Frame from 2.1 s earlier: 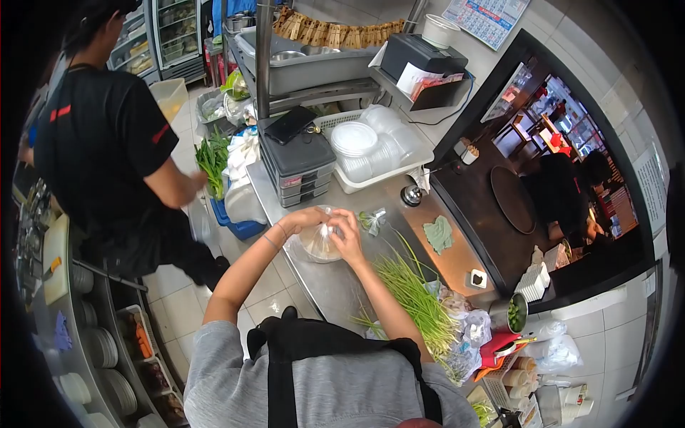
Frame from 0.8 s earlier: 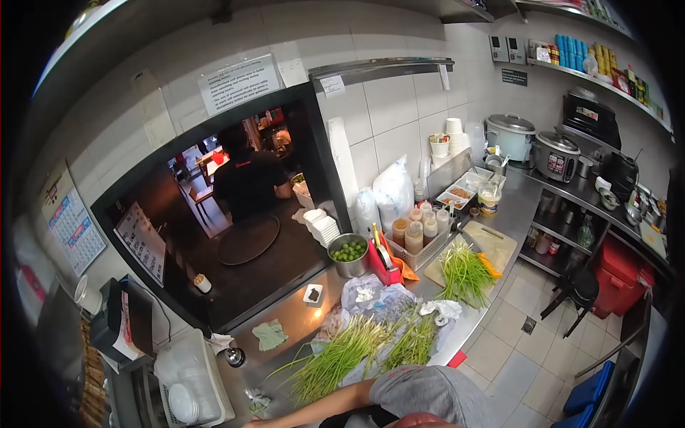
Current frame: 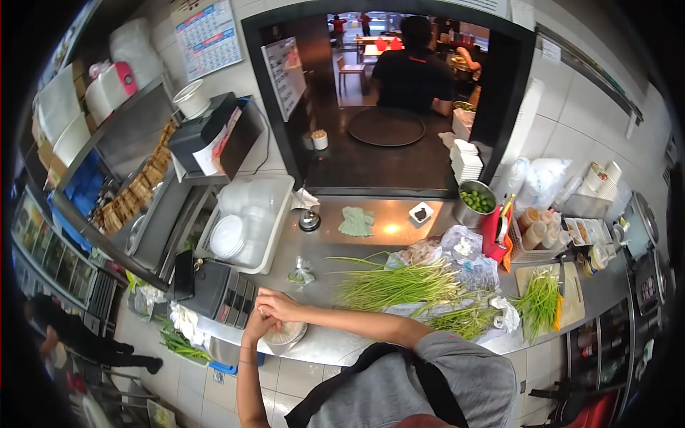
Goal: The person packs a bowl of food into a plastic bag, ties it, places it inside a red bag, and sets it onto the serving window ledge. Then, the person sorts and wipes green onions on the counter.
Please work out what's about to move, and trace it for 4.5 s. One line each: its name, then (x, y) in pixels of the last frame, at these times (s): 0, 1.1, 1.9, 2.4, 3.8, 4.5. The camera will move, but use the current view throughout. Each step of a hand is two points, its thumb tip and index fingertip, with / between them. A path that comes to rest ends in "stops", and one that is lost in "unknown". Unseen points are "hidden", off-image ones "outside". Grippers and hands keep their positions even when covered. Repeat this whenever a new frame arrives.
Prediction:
food bowl wrapped in clear plastic bag: (284, 332) (283, 322) (281, 323) (281, 325) (280, 316) (280, 316)
left hand: (278, 317)/(276, 310) (271, 312)/(271, 313) (273, 316)/(272, 319) (268, 312)/(271, 316) (446, 395)/(441, 392) (442, 350)/(438, 343)
right hand: (262, 308)/(261, 307) (274, 313)/(275, 303) (279, 315)/(279, 306) (275, 319)/(278, 315) (405, 402)/(400, 400) (389, 402)/(389, 401)

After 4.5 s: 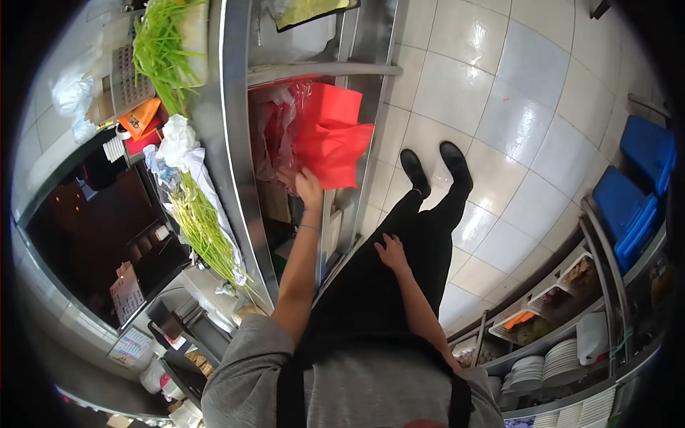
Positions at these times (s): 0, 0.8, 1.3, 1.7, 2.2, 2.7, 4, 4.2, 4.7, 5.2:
red carrier bag: hidden hidden hidden hidden hidden (263, 313) (242, 375) (232, 371) (211, 357) (199, 356)
left hand: (305, 161)/(300, 159) (272, 131)/(279, 129) (272, 132)/(278, 127) (273, 147)/(277, 141) (279, 192)/(284, 183) (258, 309)/(263, 307) (244, 371)/(246, 372) (234, 374)/(234, 371) (242, 385)/(234, 380) (183, 370)/(183, 366)
right hand: (376, 244)/(385, 233) (376, 241)/(381, 225) (376, 242)/(378, 224) (376, 242)/(379, 224) (383, 237)/(391, 217) (245, 296)/(240, 291) (239, 379)/(237, 377) (231, 372)/(230, 370) (173, 315)/(173, 314) (169, 338)/(152, 324)

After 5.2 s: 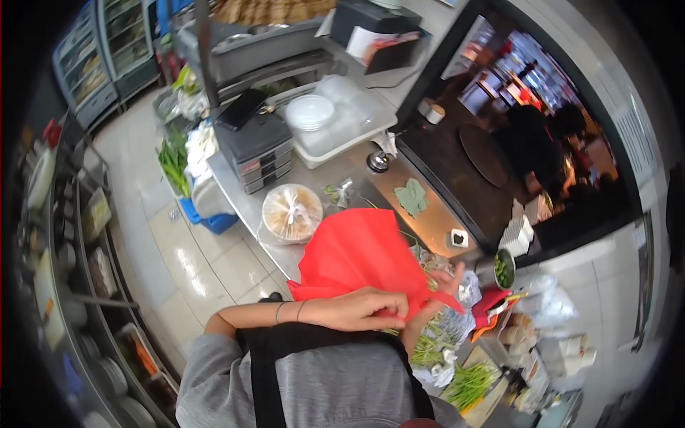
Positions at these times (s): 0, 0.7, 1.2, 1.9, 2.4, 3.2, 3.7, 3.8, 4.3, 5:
food bowl wrapped in clear plastic bag: (292, 214) (292, 214) (292, 214) (292, 214) (292, 214) (297, 211) (335, 233) (358, 238) (338, 228) (292, 211)
red carrier bag: (359, 260) (346, 271) (326, 292) (328, 274) (340, 261) (191, 214) (221, 212) (235, 211) (281, 203) (293, 220)
left hand: (393, 323)/(393, 311) (297, 287)/(292, 261) (264, 306)/(280, 300) (250, 261)/(256, 238) (271, 267)/(277, 241) (154, 259)/(128, 221) (191, 246)/(166, 207) (209, 240)/(184, 202) (270, 247)/(246, 203) (279, 252)/(252, 210)
right hand: (422, 281)/(452, 268) (413, 282)/(416, 280) (409, 285)/(414, 281) (412, 293)/(415, 276) (399, 290)/(409, 244) (308, 229)/(308, 227) (360, 253)/(355, 246) (383, 263)/(378, 253) (378, 251)/(366, 241) (313, 229)/(311, 226)

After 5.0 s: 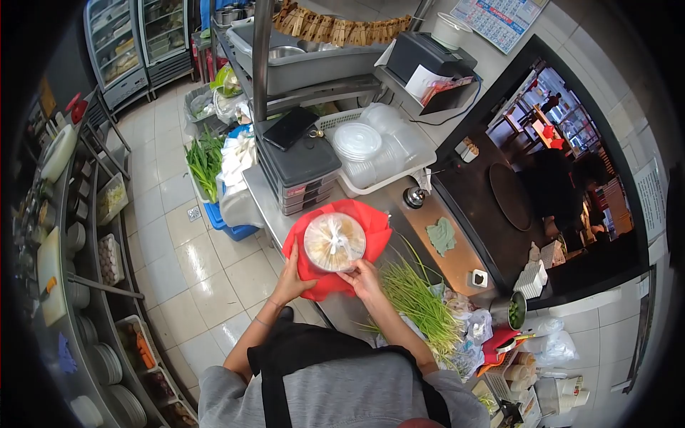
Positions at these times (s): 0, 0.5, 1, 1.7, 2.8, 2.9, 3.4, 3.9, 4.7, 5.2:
food bowl wrapped in clear plastic bag: (334, 243) (339, 246) (363, 248) (347, 254) (376, 267) (377, 267) (371, 262) (360, 270) hidden hidden
red carrier bag: (336, 253) (328, 251) (343, 242) (336, 241) (342, 241) (342, 241) (337, 240) (332, 248) (356, 249) (484, 211)
white paper order slip: hidden hidden hidden hidden (648, 304) (648, 304) (643, 285) (371, 244) hidden hidden
left hand: (317, 282)/(295, 237) (287, 266)/(278, 233) (330, 188)/(342, 169) (280, 259)/(290, 224) (339, 238)/(343, 212) (344, 240)/(346, 218) (324, 253)/(324, 228) (301, 256)/(314, 236) (416, 191)/(421, 178) (550, 166)/(548, 168)
right hand: (353, 262)/(350, 259) (378, 238)/(385, 230) (398, 197)/(394, 175) (403, 231)/(405, 230) (592, 277)/(610, 270) (608, 280)/(626, 280) (631, 278)/(641, 284) (373, 303)/(387, 266) (425, 302)/(444, 277) (461, 372)/(463, 368)

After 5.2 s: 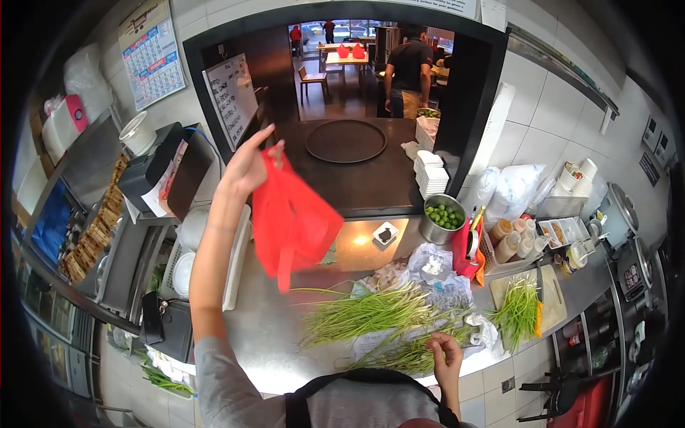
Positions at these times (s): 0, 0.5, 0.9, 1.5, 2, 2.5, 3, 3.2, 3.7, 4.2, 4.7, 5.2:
red carrier bag: (291, 219) (336, 168) stops
white wiping cloth: (483, 331) (483, 331) (483, 331) (483, 331) (483, 331) (487, 331) (444, 353) (441, 360) (448, 358) (464, 357) stops
single green onion stalk: hidden hidden hidden hidden hidden hidden hidden hidden (367, 291) (372, 280) (435, 328) hidden
left hand: (269, 130)/(278, 128) (342, 110)/(329, 113) (350, 219)/(355, 204) (279, 254)/(263, 240) (302, 260)/(288, 239) (363, 321)/(365, 307) (371, 301)/(372, 297) (371, 300)/(372, 297) (373, 299)/(371, 294) (373, 290)/(371, 286) (428, 337)/(433, 327) (392, 314)/(383, 314)
right hand: (432, 343)/(432, 337) (436, 348)/(434, 345) (412, 355)/(412, 351) (379, 384)/(380, 380) (435, 358)/(437, 352) (493, 336)/(500, 333) (453, 345)/(450, 348) (453, 345)/(452, 348) (458, 345)/(458, 339) (475, 346)/(476, 339) stops

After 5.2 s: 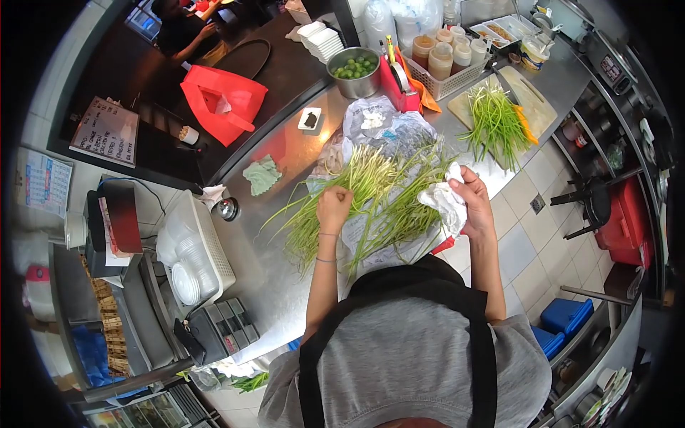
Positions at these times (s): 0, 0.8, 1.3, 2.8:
white wiping cloth: (446, 200) (450, 203) (447, 204) (435, 186)
left hand: (351, 190)/(344, 195) (416, 202)/(415, 188) (373, 193)/(375, 191) (384, 160)/(386, 156)
right hand: (451, 182)/(450, 173) (456, 184)/(454, 175) (452, 185)/(450, 176) (440, 180)/(435, 163)

